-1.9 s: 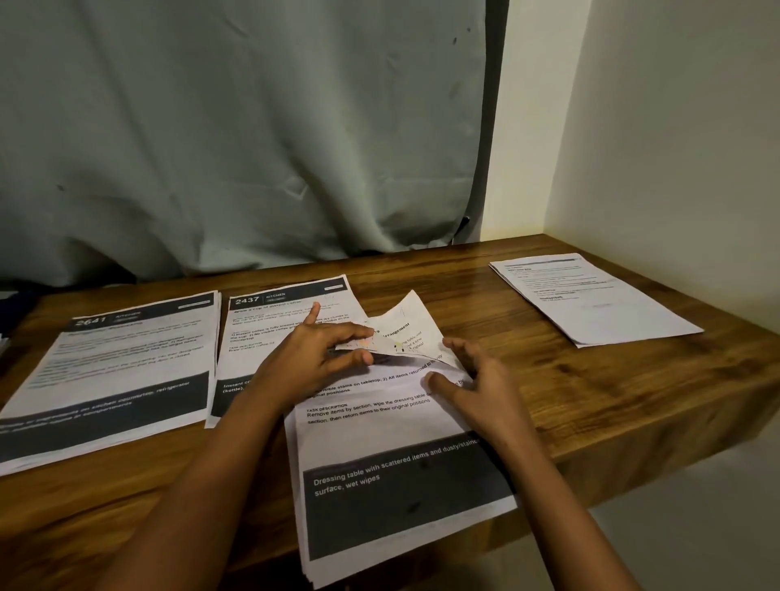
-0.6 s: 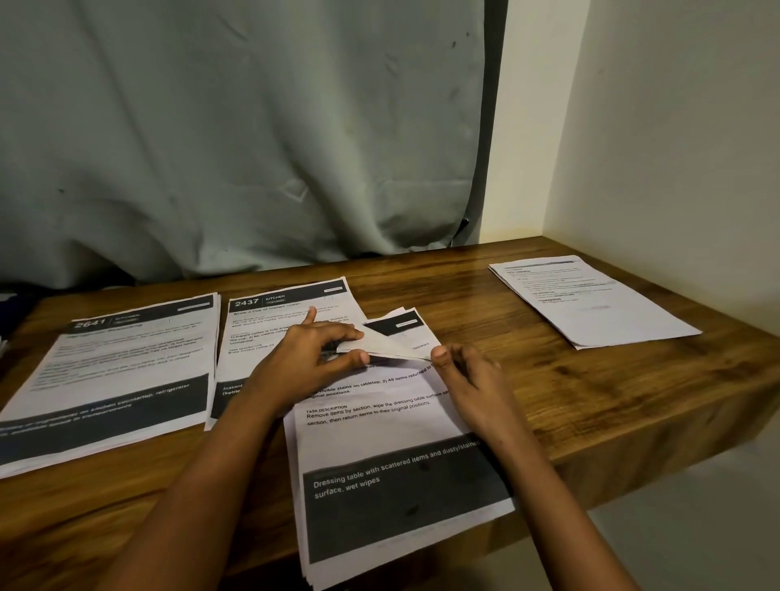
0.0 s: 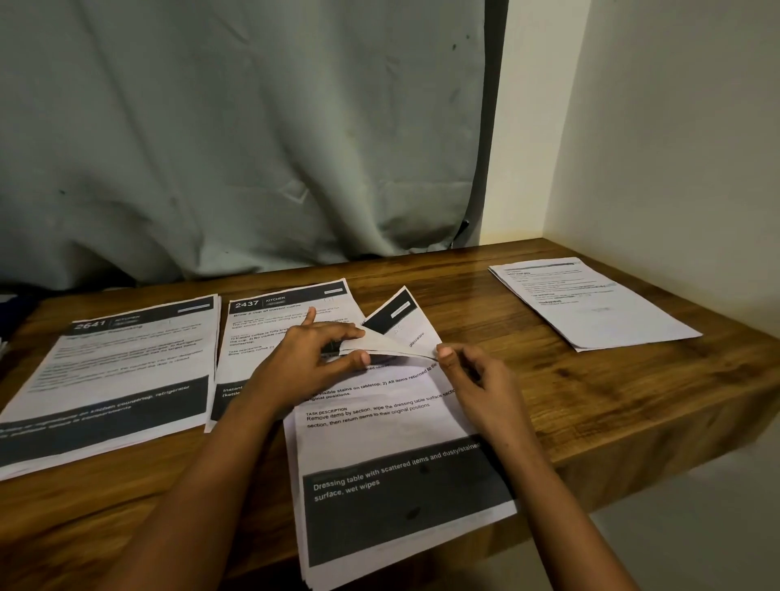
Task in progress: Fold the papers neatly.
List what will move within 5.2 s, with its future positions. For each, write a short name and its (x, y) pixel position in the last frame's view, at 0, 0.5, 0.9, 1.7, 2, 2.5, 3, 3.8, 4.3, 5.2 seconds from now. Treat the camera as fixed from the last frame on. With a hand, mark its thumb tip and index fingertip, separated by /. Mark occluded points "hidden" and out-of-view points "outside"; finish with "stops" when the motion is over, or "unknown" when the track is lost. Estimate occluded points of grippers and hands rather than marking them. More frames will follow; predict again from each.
paper stack with dark-banded 3638 cover page: (385, 436) (386, 436) (386, 437) (386, 437) (385, 437) (385, 439) (387, 439) (387, 432) (392, 420) (380, 425)
white printed sheet with handwritten marks: hidden hidden hidden hidden hidden (394, 332) (394, 332) (393, 328) (395, 307) (495, 315)
left hand: (368, 354)/(364, 326) (381, 358)/(353, 281) (381, 358)/(354, 286) (368, 337)/(363, 323) (364, 328)/(362, 329) (343, 310)/(345, 311) (344, 319)/(352, 323) (341, 318)/(348, 326) (374, 367)/(360, 316) (329, 319)/(340, 310)
right hand: (440, 351)/(435, 346) (440, 357)/(443, 340) (442, 356)/(445, 338) (436, 356)/(430, 355) (431, 355)/(424, 366) (421, 363)/(418, 384) (441, 349)/(429, 352) (401, 354)/(411, 344) (413, 327)/(420, 320) (438, 344)/(432, 331)

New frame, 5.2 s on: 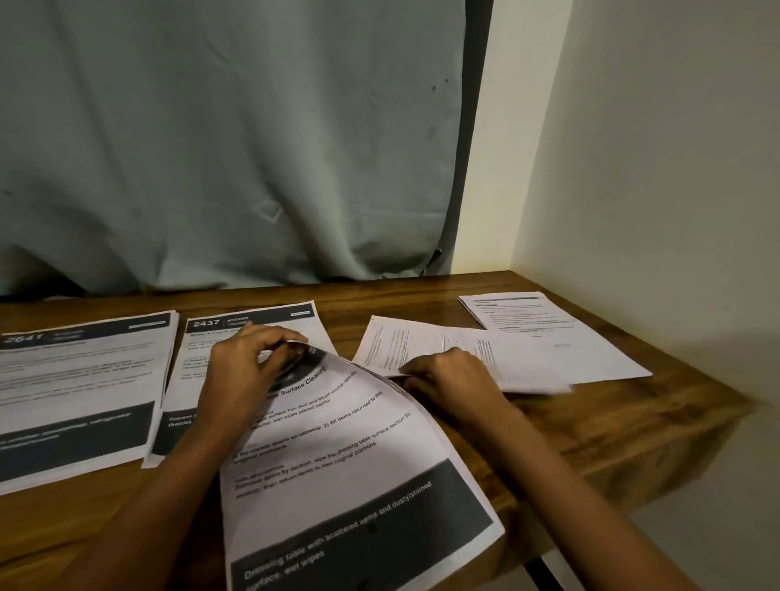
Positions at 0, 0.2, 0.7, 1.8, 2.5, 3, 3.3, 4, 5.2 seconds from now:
paper stack with dark-banded 3638 cover page: (339, 461) (340, 465) (338, 468) (340, 468) (337, 473) (345, 477) (344, 473) (342, 464) (337, 485)
white printed sheet with handwritten marks: (461, 350) (453, 361) (443, 371) (463, 392) stops
left hand: (292, 345)/(304, 337) (293, 347)/(305, 336) (294, 349)/(304, 339) (315, 364)/(313, 329) (320, 370)/(325, 357) (316, 369)/(309, 361) (311, 366)/(304, 364) (306, 364)/(303, 343) (313, 365)/(308, 375)
right hand: (403, 376)/(399, 361) (416, 358)/(406, 349) (446, 393)/(442, 386) (395, 368)/(382, 357) (393, 379)/(389, 358) (385, 378)/(389, 350) (383, 375)/(375, 362) (384, 377)/(386, 378) (374, 386)/(375, 362)

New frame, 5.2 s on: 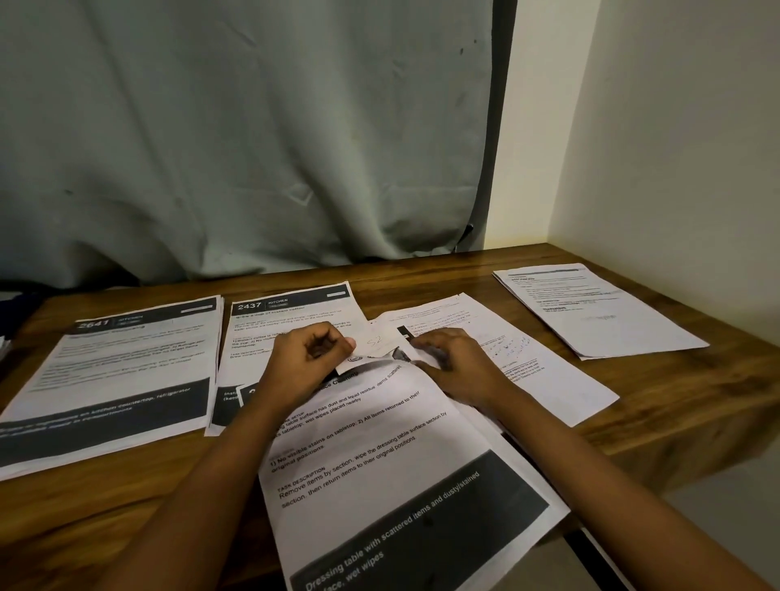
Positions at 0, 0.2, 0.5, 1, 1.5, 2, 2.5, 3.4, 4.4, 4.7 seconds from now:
white printed sheet with handwritten marks: (500, 366) (500, 366) (500, 366) (500, 366) (492, 365) (490, 357) (506, 235) (418, 333) hidden hidden
left hand: (352, 341)/(348, 351) (352, 346)/(353, 328) (358, 345)/(353, 312) (339, 327)/(345, 350) (344, 330)/(359, 349) (346, 333)/(355, 342) (323, 316)/(336, 318) (318, 311)/(323, 317) (359, 345)/(337, 306) (315, 336)/(275, 309)
right hand: (412, 361)/(411, 338) (409, 364)/(409, 340) (410, 353)/(409, 344) (418, 345)/(409, 345) (482, 331)/(504, 314) (510, 341)/(529, 320) (544, 215)/(553, 218) (435, 356)/(433, 370) (414, 401)/(416, 366) (413, 402)/(425, 372)

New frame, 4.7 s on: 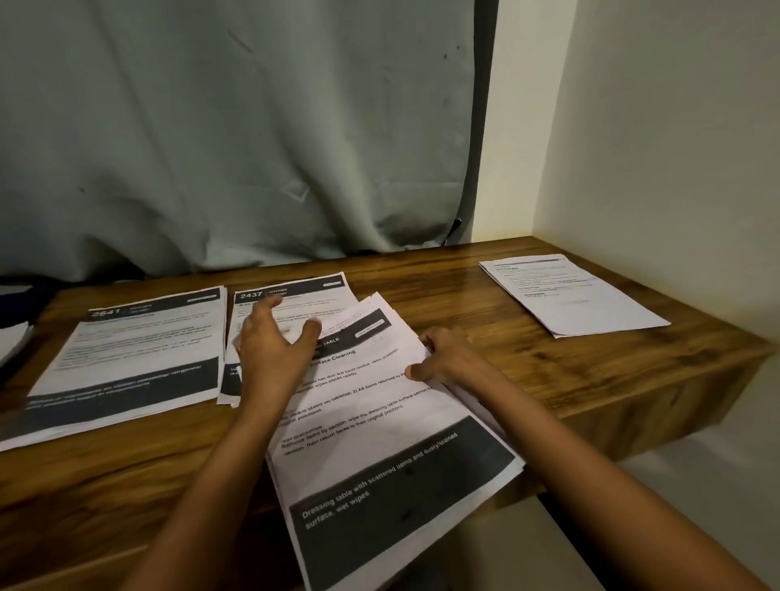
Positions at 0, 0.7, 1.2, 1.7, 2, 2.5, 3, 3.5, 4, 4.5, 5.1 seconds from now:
paper stack with dark-banded 3638 cover page: (369, 420) (403, 426) (408, 228) (394, 259) (400, 271) (384, 363) (378, 379) (374, 390) (369, 395) stops
left hand: (314, 314)/(278, 292) (334, 393)/(298, 379) (328, 193)/(323, 176) (330, 226)/(323, 218) (326, 230)/(336, 218) (298, 284)/(306, 276) (285, 295)/(295, 292) (280, 297)/(296, 295) (296, 313)/(294, 296) (292, 322)/(293, 304) (332, 308)/(338, 287)
right hand: (403, 374)/(414, 349) (432, 373)/(443, 356) (469, 200)/(473, 184) (460, 224)/(459, 209) (463, 226)/(452, 216) (427, 325)/(419, 320) (422, 330)/(416, 317) (419, 329)/(413, 319) (407, 337)/(407, 323) (421, 326)/(413, 311) (408, 348)/(400, 340)

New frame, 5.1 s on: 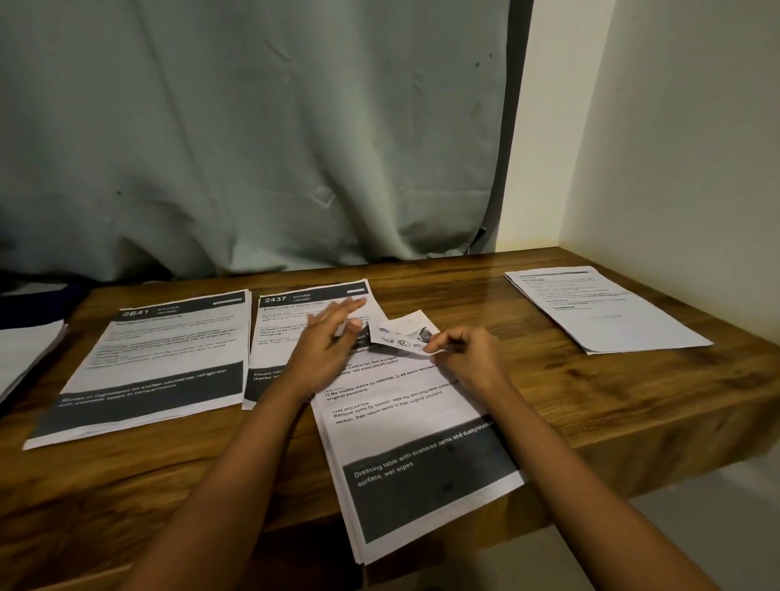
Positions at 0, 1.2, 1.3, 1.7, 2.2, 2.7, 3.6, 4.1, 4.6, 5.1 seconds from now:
left hand: (359, 317)/(365, 296) (379, 338)/(375, 307) (380, 339)/(374, 307) (384, 340)/(375, 294) (382, 341)/(382, 317) (380, 339)/(382, 321) (377, 340)/(385, 322) (379, 342)/(386, 323) (376, 338)/(382, 315) (376, 366)/(379, 354)
right hand: (434, 360)/(426, 352) (434, 328)/(435, 315) (439, 327)/(434, 314) (429, 338)/(430, 326) (436, 331)/(432, 319) (444, 329)/(438, 318) (425, 330)/(418, 340) (434, 326)/(433, 322) (419, 333)/(417, 342) (438, 326)/(434, 332)

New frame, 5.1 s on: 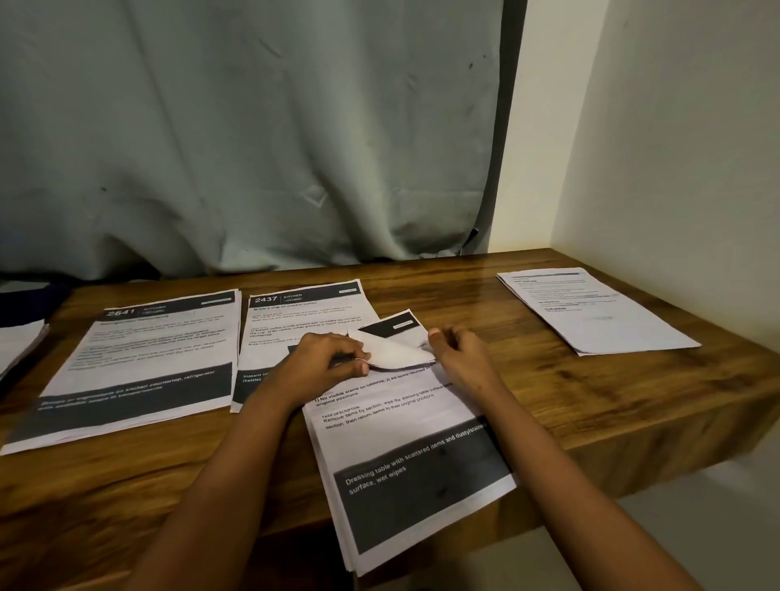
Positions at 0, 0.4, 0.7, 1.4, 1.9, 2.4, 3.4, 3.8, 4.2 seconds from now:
paper stack with dark-banded 3638 cover page: (385, 416) (386, 415) (388, 409) (450, 254) (466, 269) (466, 270) (458, 276) stops
left hand: (368, 368)/(371, 355) (365, 358)/(370, 344) (376, 353)/(358, 301) (372, 210)/(379, 209) (406, 231)/(406, 223) (415, 135)/(424, 124) (395, 127)/(411, 134) stops
right hand: (431, 327)/(427, 333) (412, 330)/(418, 338) (412, 355)/(417, 337) (517, 205)/(515, 193) (555, 167)/(544, 165) (558, 139)/(535, 143) (559, 139)/(538, 151) (555, 143)/(549, 143) (550, 156)/(559, 144)

